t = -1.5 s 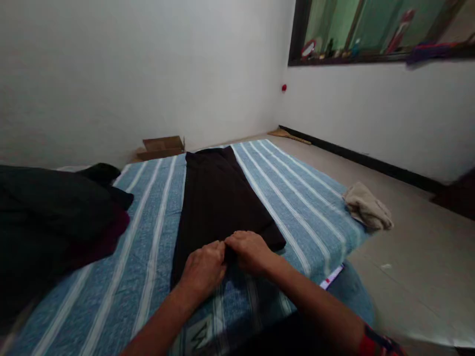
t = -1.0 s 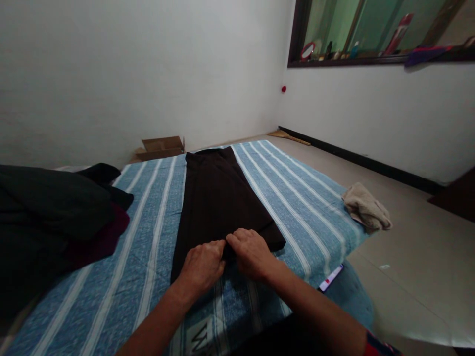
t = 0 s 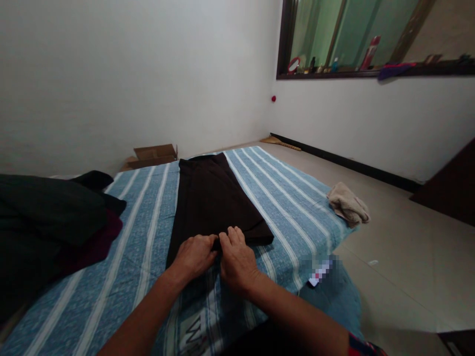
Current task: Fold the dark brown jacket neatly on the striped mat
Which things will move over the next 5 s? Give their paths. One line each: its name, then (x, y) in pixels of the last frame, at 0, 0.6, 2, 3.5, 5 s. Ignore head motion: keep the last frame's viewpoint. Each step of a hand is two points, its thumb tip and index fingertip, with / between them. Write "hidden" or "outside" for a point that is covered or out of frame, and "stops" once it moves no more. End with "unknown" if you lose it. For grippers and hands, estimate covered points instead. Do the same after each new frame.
dark brown jacket: (211, 206) (210, 205) (209, 208) (209, 212) (215, 220)
left hand: (214, 251)/(217, 244) (214, 250)/(218, 247) (207, 266)/(218, 258) (206, 278)/(218, 253) (198, 268)/(203, 258)
right hand: (225, 260)/(219, 237) (227, 246)/(224, 243) (227, 252)/(224, 252) (234, 259)/(222, 250) (243, 273)/(227, 267)

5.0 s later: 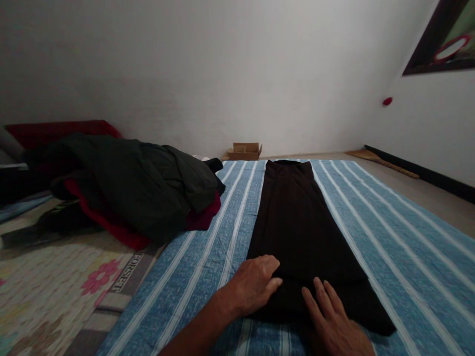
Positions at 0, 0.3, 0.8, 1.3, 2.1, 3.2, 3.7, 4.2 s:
left hand: (279, 283)/(283, 272) (259, 245)/(262, 249) (257, 236)/(260, 235) (258, 234)/(259, 240) (253, 232)/(256, 238) (252, 230)/(255, 235) (267, 243)/(266, 248) (289, 267)/(289, 269)
right hand: (320, 317)/(301, 294) (303, 295)/(297, 273) (275, 275)/(276, 254) (278, 270)/(276, 255) stops

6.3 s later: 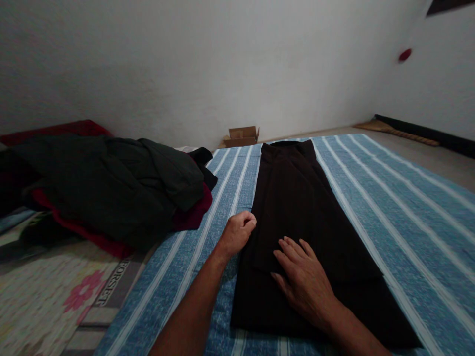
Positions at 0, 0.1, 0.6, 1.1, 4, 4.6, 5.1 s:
dark brown jacket: (301, 226) (301, 226) (301, 226) (301, 226) (301, 226) (282, 190) (284, 197)
left hand: (254, 222)/(255, 227) (263, 229)/(264, 235) (331, 305)/(330, 336) (379, 284)/(381, 299) (309, 178)/(313, 177) stops

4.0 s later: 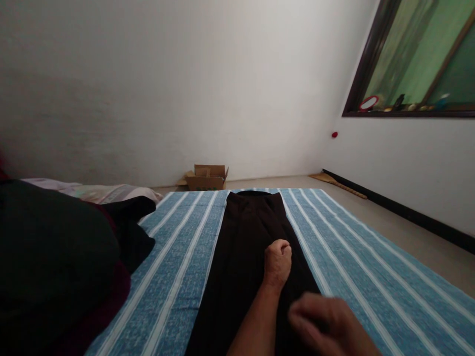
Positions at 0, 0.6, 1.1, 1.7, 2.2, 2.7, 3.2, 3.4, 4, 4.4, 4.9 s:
left hand: (288, 248)/(293, 247) (287, 248)/(289, 241) (288, 249)/(291, 245) (288, 250)/(293, 247) (287, 250)/(292, 249) (287, 249)/(291, 248) (286, 244)/(290, 243) (289, 247)/(295, 247) outside unknown

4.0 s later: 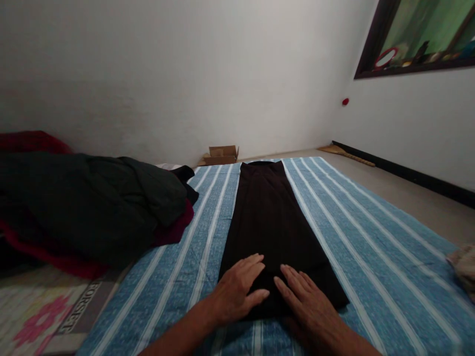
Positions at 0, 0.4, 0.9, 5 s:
dark brown jacket: (271, 227) (271, 227) (271, 227) (289, 228)
left hand: (263, 295)/(267, 267) (255, 325)/(267, 285) (240, 337)/(268, 285) unknown
right hand: (296, 311)/(274, 281) (308, 306)/(279, 286) (306, 291)/(280, 272) (272, 172)/(268, 174)

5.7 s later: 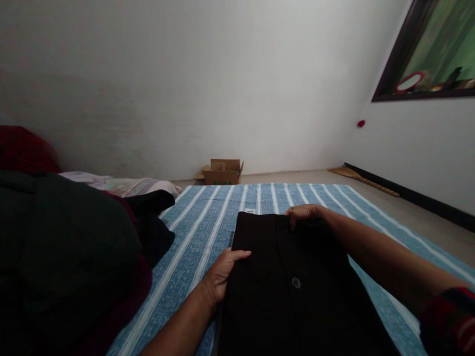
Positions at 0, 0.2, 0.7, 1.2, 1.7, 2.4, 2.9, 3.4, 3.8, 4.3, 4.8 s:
dark brown jacket: (297, 292) (296, 290) (296, 290) (298, 297) (301, 300) (306, 312) (307, 317) (302, 315) (304, 309) stops
left hand: (254, 253)/(258, 245) (253, 250)/(259, 245) (252, 253)/(257, 247) (251, 250)/(254, 246) (250, 249)/(255, 249) (262, 316)/(260, 297) outside/(262, 336) outside (274, 347)/(270, 306) (313, 331)/(286, 278) (322, 315)/(288, 268)
right hand: (291, 227)/(285, 230) (292, 227)/(284, 229) (314, 221)/(305, 217) (310, 219)/(307, 218) (288, 237)/(285, 230) (272, 248)/(271, 234) (267, 244)/(266, 229) (257, 238)/(258, 223) (257, 236)/(258, 222) (257, 233)/(257, 220) (286, 238)/(284, 227)

